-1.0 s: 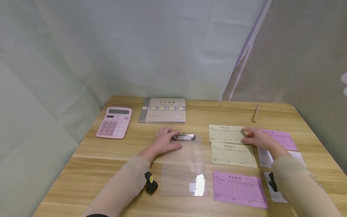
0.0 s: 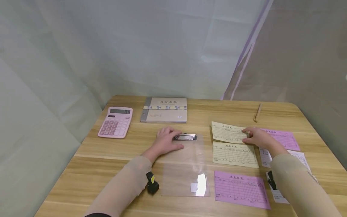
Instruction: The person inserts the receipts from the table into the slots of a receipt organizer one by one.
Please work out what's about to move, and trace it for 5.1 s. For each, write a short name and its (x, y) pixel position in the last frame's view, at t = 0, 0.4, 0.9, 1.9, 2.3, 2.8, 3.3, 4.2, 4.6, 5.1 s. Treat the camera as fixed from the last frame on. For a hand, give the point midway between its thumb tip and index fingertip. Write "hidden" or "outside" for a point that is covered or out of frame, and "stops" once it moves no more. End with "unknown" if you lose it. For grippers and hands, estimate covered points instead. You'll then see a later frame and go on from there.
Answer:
yellow receipt: (230, 133) (229, 133) (230, 132) (226, 132) (220, 143) (212, 149) (201, 151) (188, 155) (188, 155) (185, 154)
right hand: (236, 136) (237, 134) (239, 130) (236, 127) (229, 135) (220, 141) (209, 143) (198, 149) (198, 149) (192, 147)

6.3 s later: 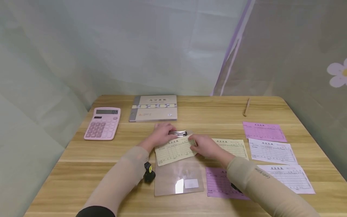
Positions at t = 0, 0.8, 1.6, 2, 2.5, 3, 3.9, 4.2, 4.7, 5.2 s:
yellow receipt: (176, 150) (175, 148) (175, 148) (172, 153) (174, 147) (174, 149) (173, 143) stops

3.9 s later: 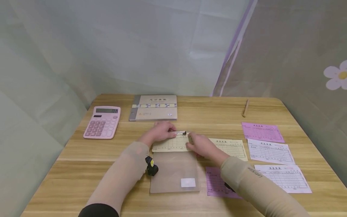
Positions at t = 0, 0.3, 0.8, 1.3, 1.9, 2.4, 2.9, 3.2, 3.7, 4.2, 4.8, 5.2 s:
right hand: (182, 141) (181, 140) (181, 141) (184, 143) (216, 141) (232, 151) (232, 152) (231, 151) (231, 149) (233, 143) (233, 142) (232, 138)

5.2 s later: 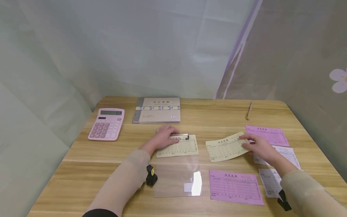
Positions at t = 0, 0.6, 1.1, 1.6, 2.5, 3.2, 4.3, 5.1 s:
yellow receipt: (227, 148) (218, 141) (203, 150) (190, 158) (178, 156) (178, 155) (178, 152) (177, 146)
right hand: (235, 141) (227, 135) (209, 142) (196, 150) (184, 149) (183, 148) (184, 147) (183, 143)

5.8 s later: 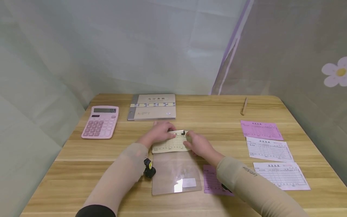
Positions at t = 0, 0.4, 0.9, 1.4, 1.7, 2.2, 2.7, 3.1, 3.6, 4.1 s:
pink receipt: (215, 181) (215, 181) (215, 181) (215, 181) (215, 181) (229, 172) (227, 167) (225, 163) (222, 157) (218, 154)
right hand: (179, 140) (181, 140) (215, 132) (233, 160) (235, 170) (233, 171) (233, 167) (233, 162) (231, 156) (227, 151)

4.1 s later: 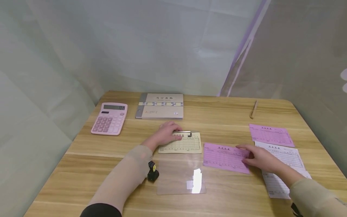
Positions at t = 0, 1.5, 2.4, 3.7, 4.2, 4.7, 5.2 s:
pink receipt: (227, 158) (226, 143) (197, 155) (183, 152) (182, 151) (181, 147) (181, 145)
right hand: (234, 154) (235, 135) (204, 144) (188, 144) (186, 145) (185, 143) (185, 140)

